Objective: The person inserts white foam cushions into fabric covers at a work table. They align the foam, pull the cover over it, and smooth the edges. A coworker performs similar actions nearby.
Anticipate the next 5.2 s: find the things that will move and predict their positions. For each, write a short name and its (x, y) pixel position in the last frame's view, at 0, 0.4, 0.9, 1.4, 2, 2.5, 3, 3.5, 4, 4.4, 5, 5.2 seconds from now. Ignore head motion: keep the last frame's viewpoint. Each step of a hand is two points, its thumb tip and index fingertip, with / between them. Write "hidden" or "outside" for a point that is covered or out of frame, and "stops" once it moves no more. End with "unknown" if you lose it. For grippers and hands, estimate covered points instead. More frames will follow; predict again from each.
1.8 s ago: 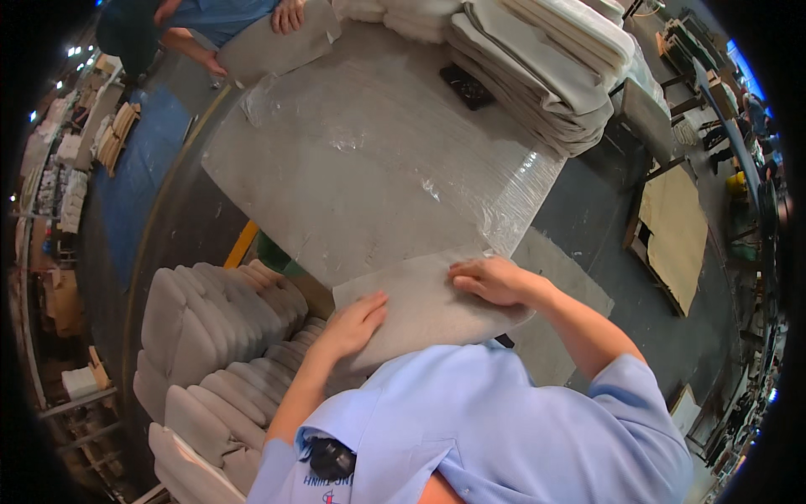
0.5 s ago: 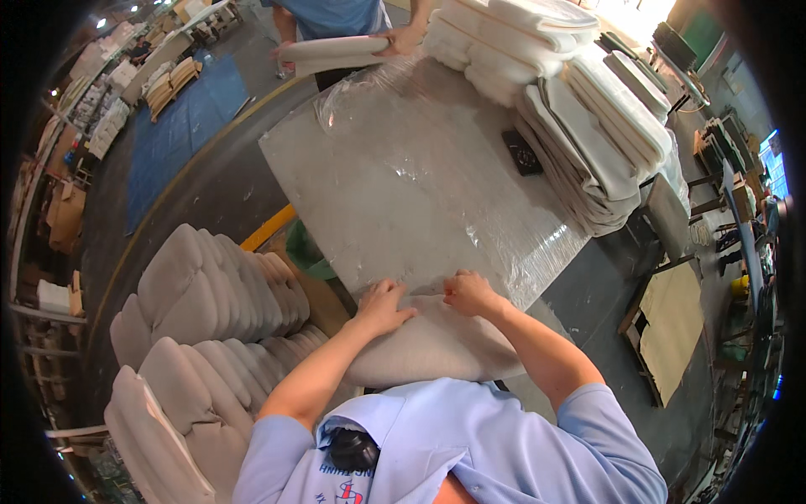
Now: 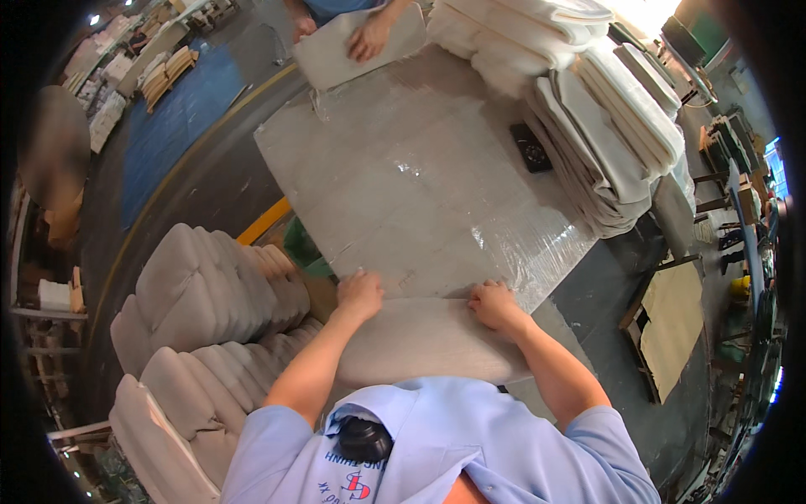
foam cushion in grey fabric cover: (428, 340) (430, 339) (435, 346) (440, 343) (443, 334) (444, 343) (475, 301) (476, 274) (449, 346) (446, 344) (451, 358) (447, 360)
left hand: (387, 298)/(377, 291) (391, 306)/(382, 293) (412, 294)/(404, 299) (416, 288)/(406, 293) (396, 323)/(401, 314) (404, 318)/(408, 307) (359, 313)/(361, 300) (352, 282)/(382, 295) (410, 321)/(396, 322) (433, 319)/(426, 305) (431, 309)/(419, 305) (424, 312)/(408, 317)
right hand: (473, 300)/(475, 295) (465, 299)/(470, 297) (452, 292)/(459, 297) (471, 290)/(480, 294) (507, 313)/(500, 296) (486, 317)/(486, 301) (578, 292)/(580, 276) (517, 338)/(531, 284) (453, 379)/(429, 355) (492, 307)/(484, 287) (484, 302)/(479, 297) (481, 296)/(478, 294)

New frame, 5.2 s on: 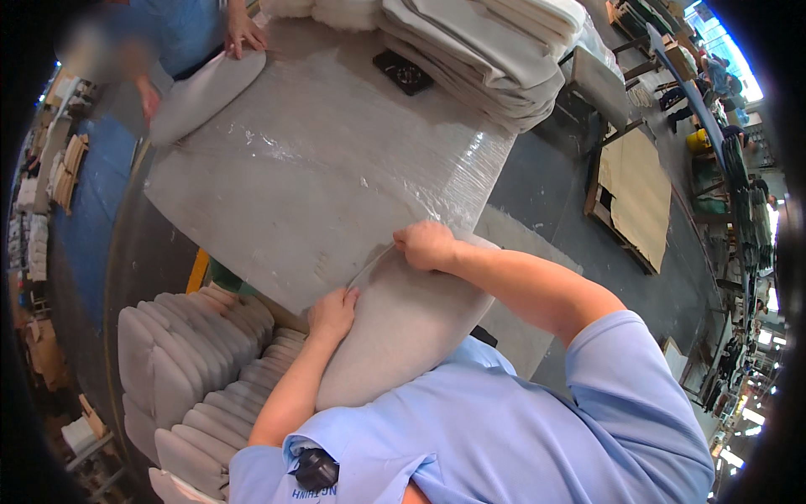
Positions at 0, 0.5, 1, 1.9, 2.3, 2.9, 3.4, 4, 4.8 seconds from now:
foam cushion in grey fabric cover: (401, 328) (407, 324) (395, 319) (394, 313) (390, 316) (386, 287) (368, 290) (313, 274) (361, 266)
left hand: (356, 290)/(344, 301) (351, 283)/(341, 295) (335, 290)/(327, 301) (358, 328)/(360, 309) (322, 315)/(324, 302) (286, 336)/(285, 312) (284, 335)/(293, 315) (192, 324)/(204, 295) (186, 296)/(243, 298)
right hand: (406, 249)/(403, 248) (400, 240)/(399, 240) (406, 241)/(405, 239) (412, 314)/(414, 284) (426, 267)/(423, 257) (498, 188)/(457, 190) (523, 276)/(464, 229) (450, 315)/(446, 236) (495, 228)/(464, 229)

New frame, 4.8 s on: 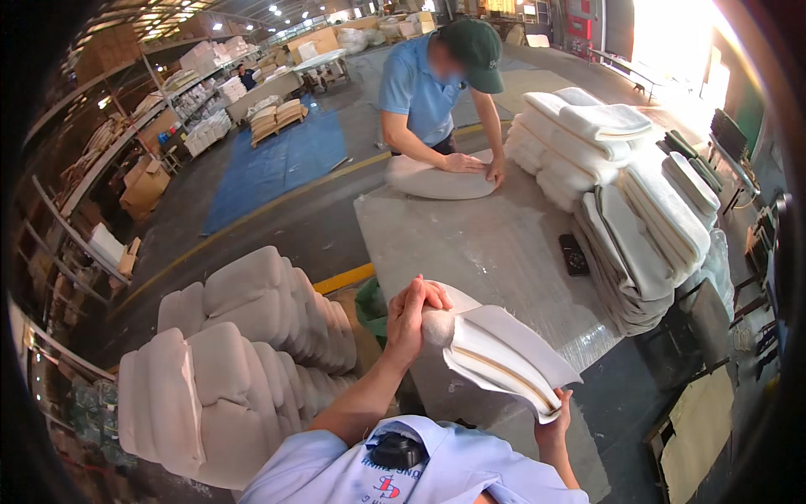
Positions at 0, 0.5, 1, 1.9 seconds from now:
foam cushion in grey fabric cover: (489, 353) (488, 353) (523, 371) (532, 385)
left hand: (415, 278)/(438, 308) (428, 326)/(443, 309) (445, 416)/(459, 359) (599, 347)/(608, 342)
right hand: (574, 390)/(553, 383) (585, 382)/(565, 373) (632, 334)/(613, 323) (601, 359)/(598, 362)

